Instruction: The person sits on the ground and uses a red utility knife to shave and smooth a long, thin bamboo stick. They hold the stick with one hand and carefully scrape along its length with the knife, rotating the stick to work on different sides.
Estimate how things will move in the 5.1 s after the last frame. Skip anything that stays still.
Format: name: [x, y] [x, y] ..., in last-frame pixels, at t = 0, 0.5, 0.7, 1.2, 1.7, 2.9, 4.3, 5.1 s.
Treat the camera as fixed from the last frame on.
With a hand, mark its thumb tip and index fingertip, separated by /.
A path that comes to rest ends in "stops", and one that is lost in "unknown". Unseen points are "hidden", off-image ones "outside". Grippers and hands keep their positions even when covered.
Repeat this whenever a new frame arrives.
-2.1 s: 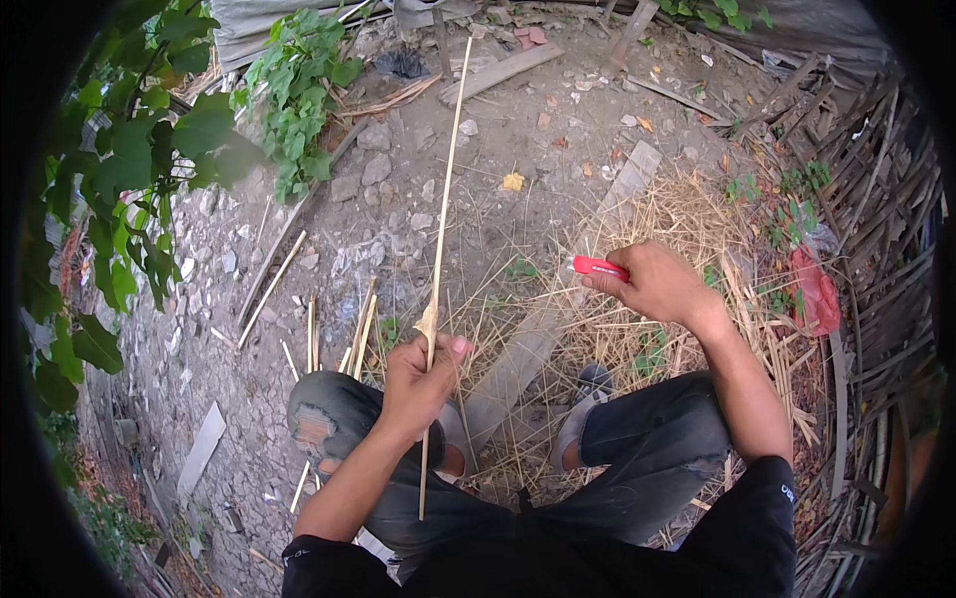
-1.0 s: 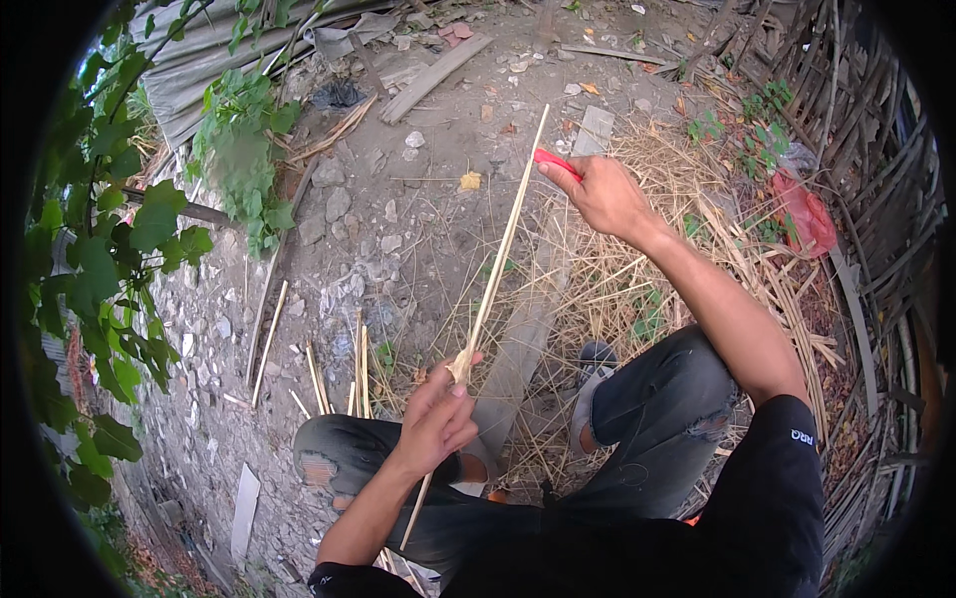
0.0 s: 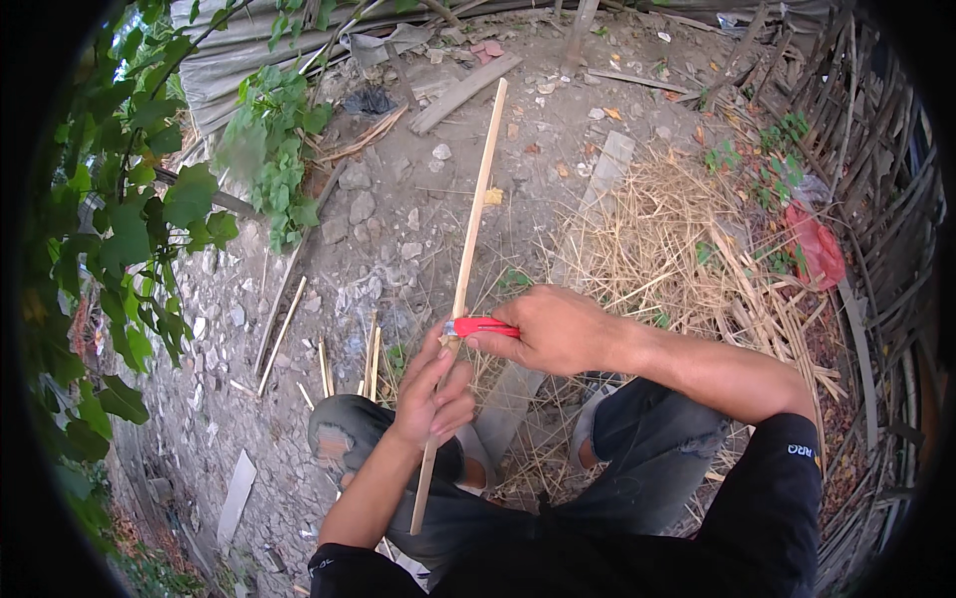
long thin bamboo stick: [459, 306] [531, 359] [498, 338] [474, 318] [532, 368] [465, 342] [492, 370] [449, 353]
red utility knife: [487, 327] [664, 164] [660, 169] [509, 313] [641, 176] [517, 244] [558, 229] [486, 335]
left hand: [443, 351]/[457, 313] [471, 428]/[496, 398] [460, 412]/[477, 377] [467, 357]/[473, 322] [490, 430]/[505, 388] [471, 381]/[456, 335] [480, 406]/[497, 364] [446, 357]/[467, 349]
right hand: [479, 343]/[515, 337] [659, 160]/[661, 196] [657, 175]/[663, 213] [498, 325]/[538, 325] [637, 176]/[655, 214] [503, 252]/[543, 266] [520, 272]/[528, 253] [480, 347]/[511, 334]

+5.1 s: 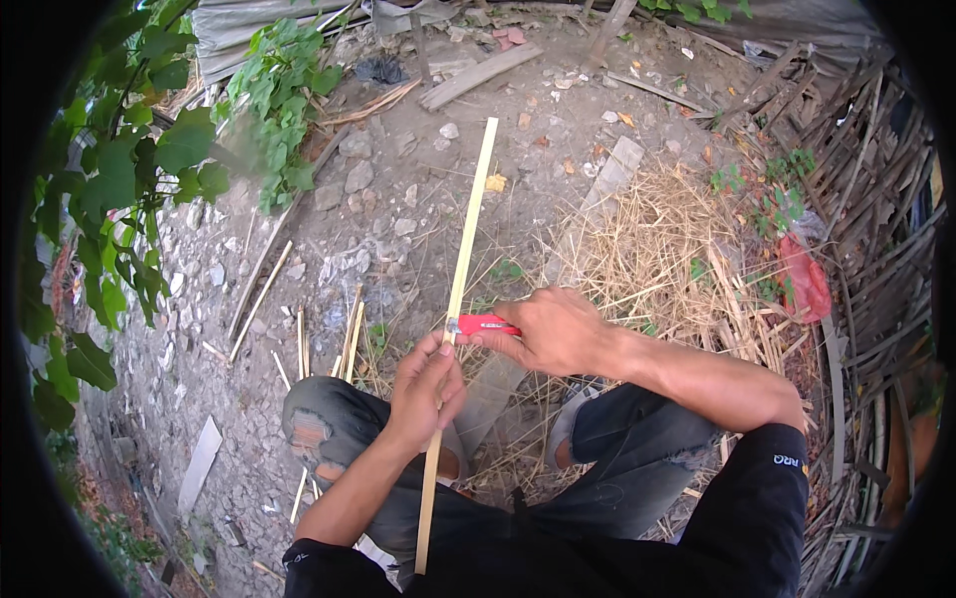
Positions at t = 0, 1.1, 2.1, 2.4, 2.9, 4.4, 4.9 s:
long thin bamboo stick: [448, 341] [501, 352] [471, 321] [506, 358] [487, 336] [485, 319] [478, 302]
red utility knife: [488, 326] [599, 190] [511, 305] [623, 178] [633, 179] [530, 274] [520, 257]
left hand: [445, 345]/[467, 338] [470, 380]/[508, 377] [468, 368]/[462, 330] [487, 410]/[489, 366] [462, 388]/[475, 359] [466, 381]/[467, 339] [459, 369]/[461, 328]
right hand: [483, 339]/[513, 327] [569, 206]/[583, 226] [500, 324]/[530, 320] [618, 176]/[631, 219] [630, 192]/[628, 217] [520, 274]/[538, 285] [504, 273]/[526, 289]

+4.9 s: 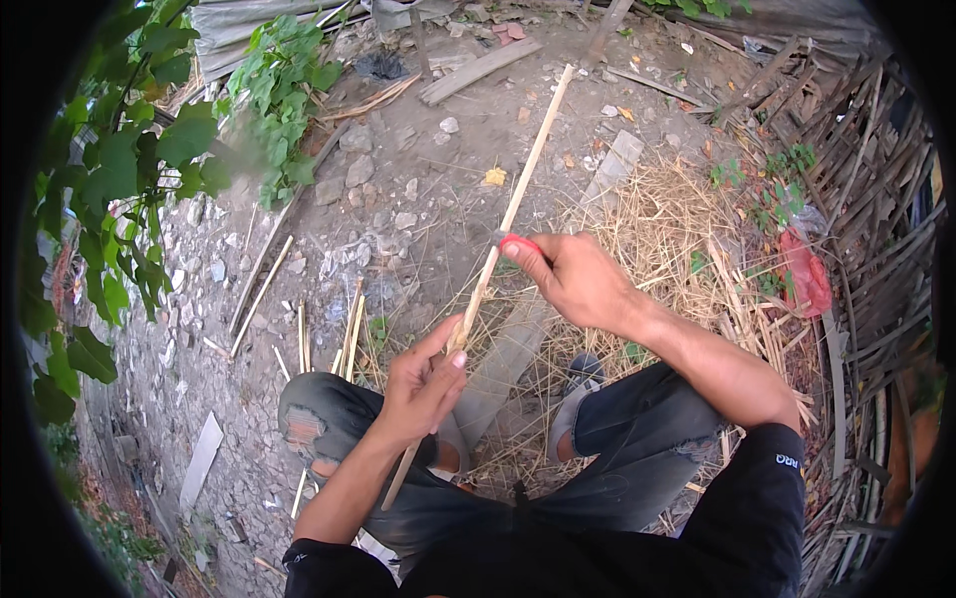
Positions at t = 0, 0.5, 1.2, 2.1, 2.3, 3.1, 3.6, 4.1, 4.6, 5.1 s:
long thin bamboo stick: [480, 290] [480, 275] [480, 282] [483, 266] [482, 264] [461, 273] stops
red utility knife: [521, 245] [500, 293] [497, 299] [497, 277] [512, 274] [527, 267] [495, 326] [487, 326] stops
left hand: [459, 357]/[462, 316] [461, 344]/[464, 304] [466, 344]/[465, 305] [468, 336]/[471, 296] [474, 337]/[462, 291] [453, 323]/[442, 288] [431, 324]/[438, 292] [449, 327]/[458, 300] [478, 336]/[461, 288] [479, 327]/[460, 289]
right hand: [505, 260]/[528, 278] [489, 297]/[514, 317] [486, 300]/[523, 334] [489, 278]/[512, 316] [484, 293]/[502, 309] [494, 298]/[494, 290] [489, 345]/[505, 332] [492, 338]/[492, 333] [492, 342]/[510, 344] [492, 335]/[508, 336]

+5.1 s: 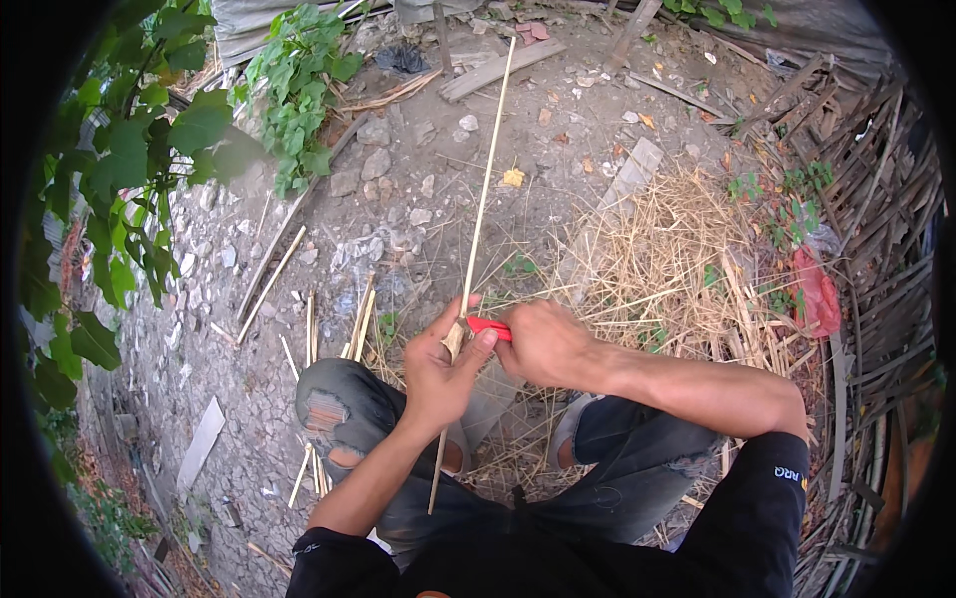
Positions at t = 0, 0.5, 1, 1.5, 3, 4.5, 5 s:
long thin bamboo stick: [469, 278] [457, 294] [445, 304] [464, 293] [501, 344] [511, 366] [505, 333]
red utility knife: [491, 329] [481, 315] [468, 296] [540, 236] [554, 202] [663, 175] [672, 186]
left hand: [491, 334]/[474, 294] [484, 319]/[470, 292] [465, 301]/[464, 281] [458, 333]/[472, 297] [506, 364]/[508, 343] [504, 404]/[498, 370] [489, 411]/[480, 369]
right hand: [503, 342]/[518, 343] [505, 333]/[515, 332] [499, 300]/[506, 298] [529, 256]/[534, 249] [573, 213]/[581, 223] [671, 194]/[676, 198] [618, 194]/[620, 200]

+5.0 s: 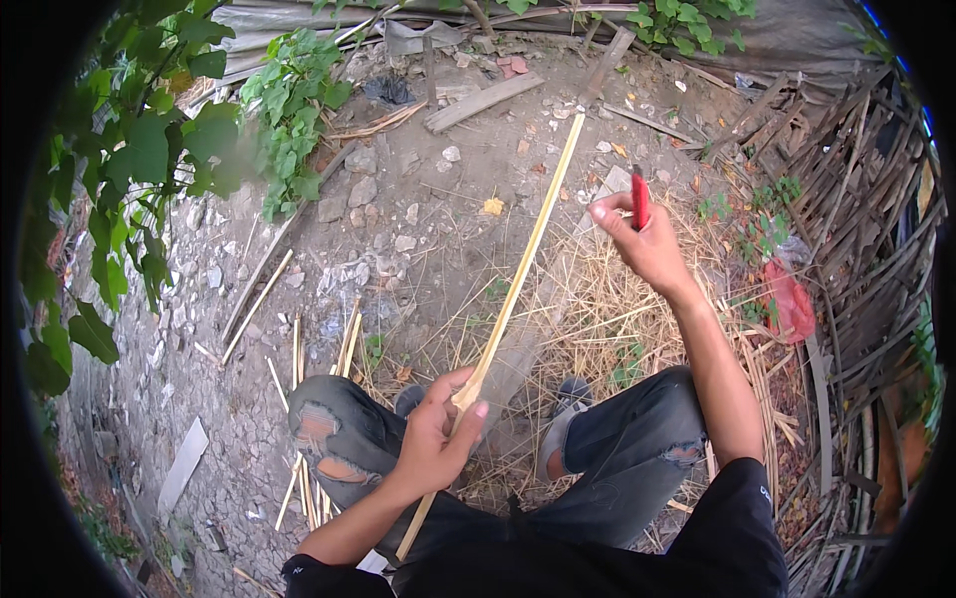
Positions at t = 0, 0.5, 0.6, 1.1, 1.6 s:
long thin bamboo stick: [496, 338] [480, 315] [477, 315] [472, 349] [504, 376]
red utility knife: [641, 202] [508, 323] [503, 337] [497, 344] [632, 219]
left hand: [485, 410]/[474, 373] [478, 357]/[476, 328] [478, 353]/[477, 323] [477, 376]/[481, 347] [472, 454]/[479, 414]
right hand: [593, 211]/[595, 217] [499, 343]/[517, 331] [508, 346]/[521, 336] [527, 338]/[532, 336] [634, 237]/[638, 241]

